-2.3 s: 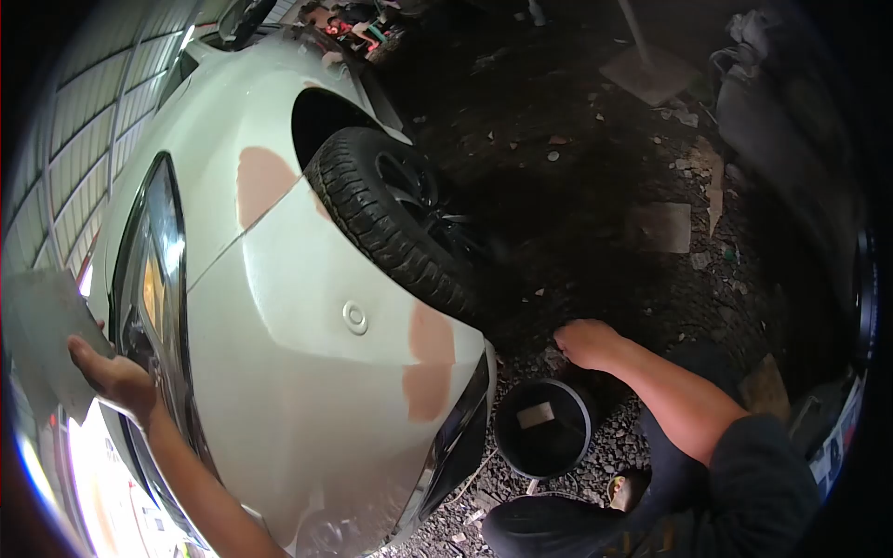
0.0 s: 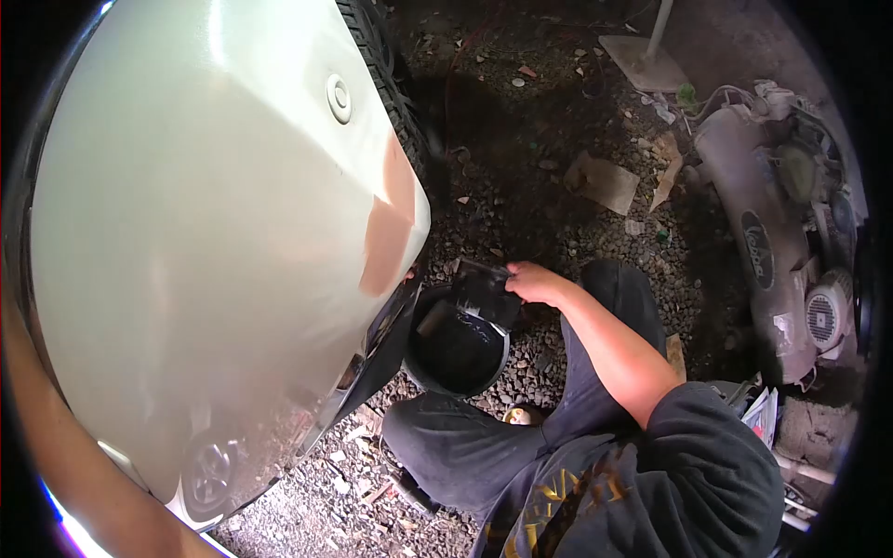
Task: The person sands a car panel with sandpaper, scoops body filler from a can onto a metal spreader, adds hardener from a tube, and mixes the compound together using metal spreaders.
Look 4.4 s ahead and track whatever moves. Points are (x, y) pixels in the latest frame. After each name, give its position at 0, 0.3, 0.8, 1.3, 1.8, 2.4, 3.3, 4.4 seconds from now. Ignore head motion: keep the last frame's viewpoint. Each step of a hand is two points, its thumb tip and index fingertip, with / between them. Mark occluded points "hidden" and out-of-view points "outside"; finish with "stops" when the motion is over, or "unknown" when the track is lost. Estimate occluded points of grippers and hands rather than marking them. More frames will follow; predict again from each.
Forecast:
dark sandpaper sheet: (484, 293) (502, 286) (481, 287) hidden hidden (479, 295) (518, 249) hidden
right hand: (506, 286)/(507, 281) (503, 274)/(522, 260) (488, 296)/(489, 289) (495, 261)/(495, 262) (492, 295)/(484, 282) (467, 285)/(480, 281) (525, 258)/(527, 250) unknown

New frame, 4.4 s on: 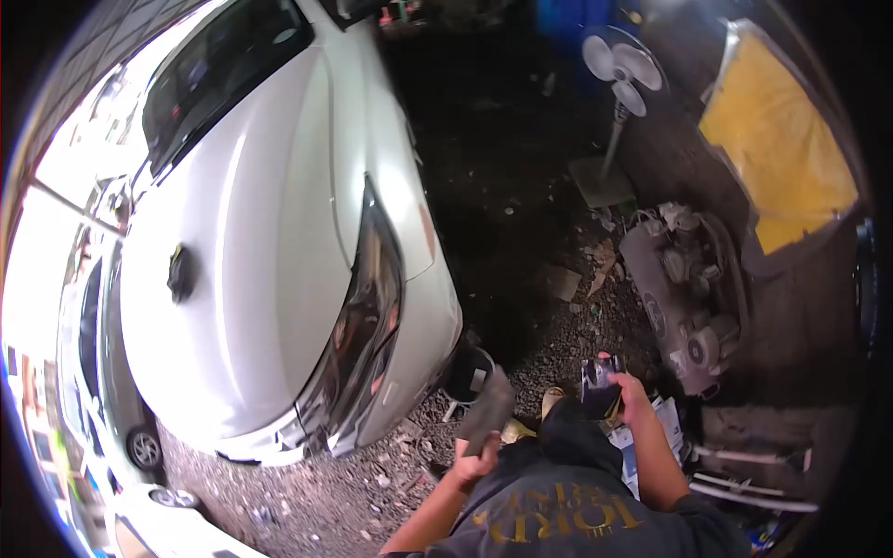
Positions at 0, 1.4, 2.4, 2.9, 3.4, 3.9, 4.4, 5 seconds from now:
metal spreader: (488, 405) (546, 277) (297, 52) (294, 54) (307, 55) (316, 51) stops
dark sandpaper sheet: (601, 385) hidden hidden hidden (495, 150) (416, 111) (401, 126) (403, 120)
left hand: (490, 436)/(489, 432) (562, 295)/(565, 294) (302, 57)/(303, 58) (301, 63)/(304, 71) (317, 61)/(314, 70) (320, 60)/(324, 65) stops
right hand: (610, 376)/(602, 360) (654, 228)/(647, 228) (589, 271)/(583, 274) (572, 218)/(569, 226) (501, 151)/(493, 148) (421, 117)/(413, 105) (395, 133)/(400, 118) (392, 122)/(398, 114)

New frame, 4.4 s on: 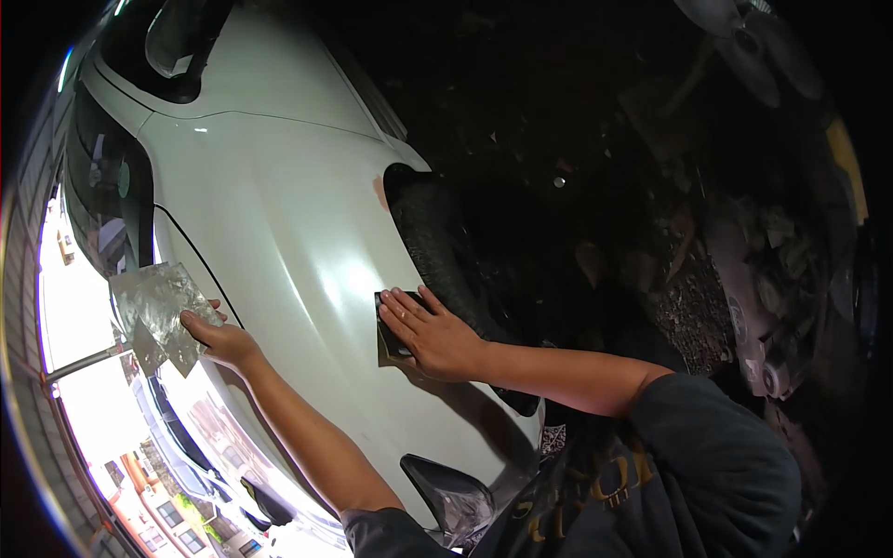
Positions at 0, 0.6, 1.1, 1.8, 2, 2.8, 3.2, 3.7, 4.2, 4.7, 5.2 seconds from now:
dark sandpaper sheet: (399, 325) (396, 314) (416, 326) (405, 301) (388, 275) (389, 296) (386, 299) (396, 323) (384, 305) (393, 316) (399, 319)
right hand: (397, 352)/(386, 304) (382, 343)/(379, 293) (402, 354)/(400, 305) (388, 322)/(392, 276) (372, 302)/(375, 256) (372, 325)/(372, 277) (372, 329)/(368, 281) (367, 348)/(370, 298) (358, 323)/(369, 276) (368, 350)/(376, 301) (381, 340)/(391, 294)

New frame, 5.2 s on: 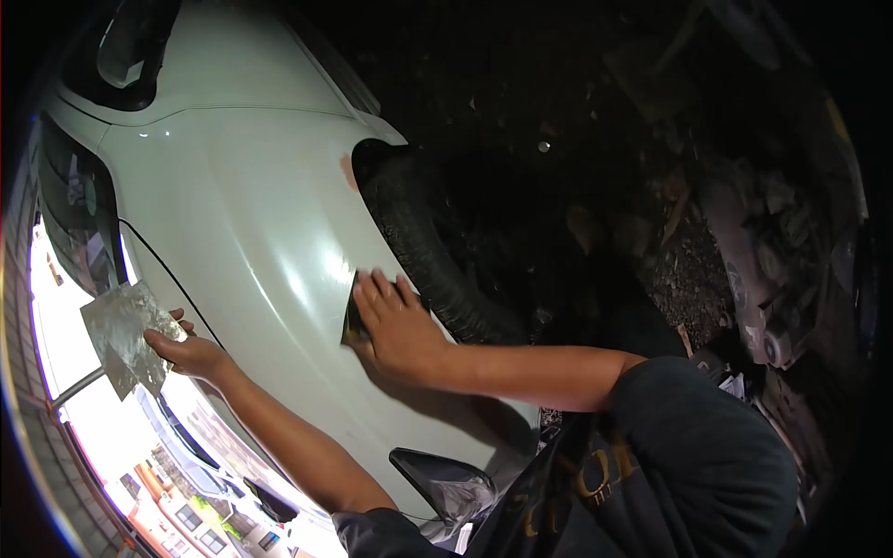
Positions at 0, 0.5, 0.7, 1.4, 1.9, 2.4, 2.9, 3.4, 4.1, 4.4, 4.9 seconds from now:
dark sandpaper sheet: (371, 310) (359, 271) (380, 301) (385, 309) (363, 285) (364, 301) (358, 301) (357, 302) (363, 293) (377, 308) (365, 277)
right hand: (354, 334)/(360, 283) (341, 304)/(343, 250) (363, 326)/(361, 273) (377, 340)/(368, 291) (358, 319)/(345, 271) (364, 335)/(344, 290) (354, 326)/(342, 277) (347, 322)/(340, 272) (363, 327)/(350, 278) (375, 337)/(361, 290) (362, 311)/(353, 262)

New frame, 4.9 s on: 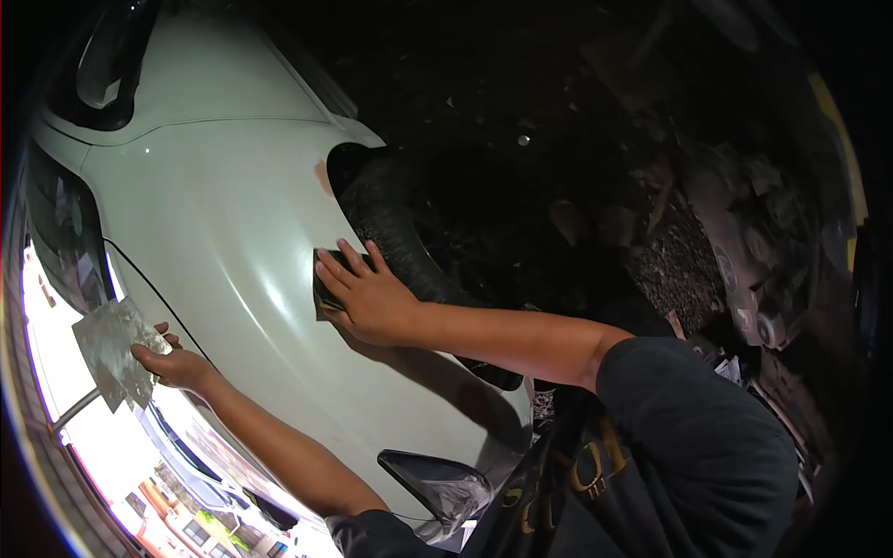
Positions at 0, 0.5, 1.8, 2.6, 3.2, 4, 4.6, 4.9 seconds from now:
metal spreader: (116, 347) (119, 340) (654, 490) (588, 504) (602, 491) (774, 230) (759, 255) (758, 234)
metal spreader: hidden hidden hidden hidden (572, 492) (780, 188) (777, 225) (772, 203)
dark sandpaper sheet: (339, 282) (390, 279) (639, 414) hidden hidden hidden hidden hidden
left hand: (134, 353)/(146, 324) (135, 344)/(147, 319) (656, 492)/(662, 474) (605, 501)/(592, 504) (597, 510)/(616, 476) (649, 422)/(621, 378) (302, 187)/(268, 163) (388, 242)/(356, 209)
right hand: (338, 315)/(327, 267) (393, 305)/(383, 253) (630, 418)/(633, 407) (702, 395)/(701, 392) (689, 460)/(683, 457) (800, 218)/(791, 205) (788, 265)/(782, 250) (789, 241)/(779, 224)

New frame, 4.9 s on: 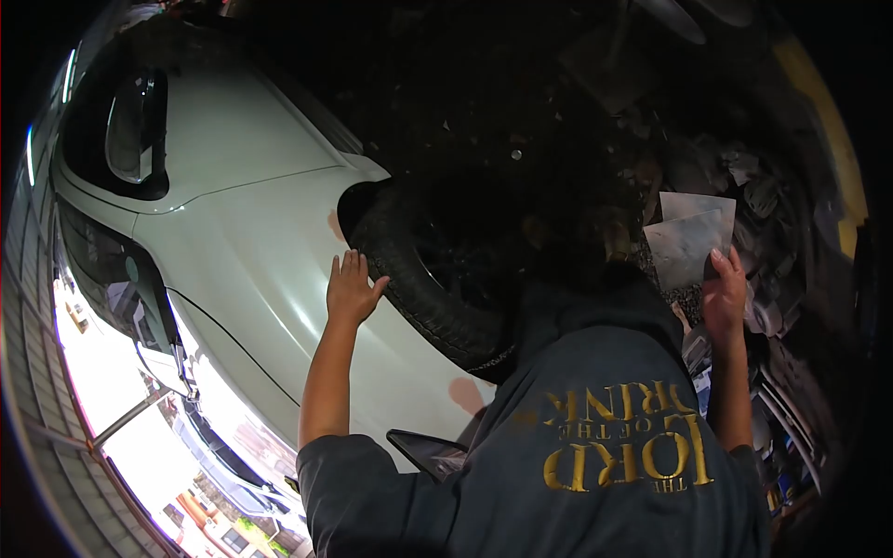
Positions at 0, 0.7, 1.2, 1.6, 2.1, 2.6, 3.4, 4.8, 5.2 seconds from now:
metal spreader: (684, 250) (694, 230) (689, 213) (674, 218) (695, 232) (629, 289) (620, 466) (488, 497) (311, 451)
metal spreader: (700, 218) (703, 189) (699, 175) (688, 178) (711, 194) (618, 249) (606, 453) (609, 362) (567, 384)
left hand: (387, 278)/(362, 254) (529, 354)/(543, 348) (404, 264)/(411, 240) (340, 264)/(320, 236) (468, 322)/(454, 294) (563, 365)/(585, 339) (622, 466)/(614, 454) (486, 512)/(510, 487) (321, 444)/(325, 423)
right hand: (718, 253)/(710, 236) (729, 220)/(717, 206) (725, 207)/(717, 194) (712, 213)/(704, 200) (731, 232)/(723, 214) (658, 264)/(648, 255) (627, 459)/(624, 456) (627, 359)/(622, 363) (566, 397)/(565, 401)

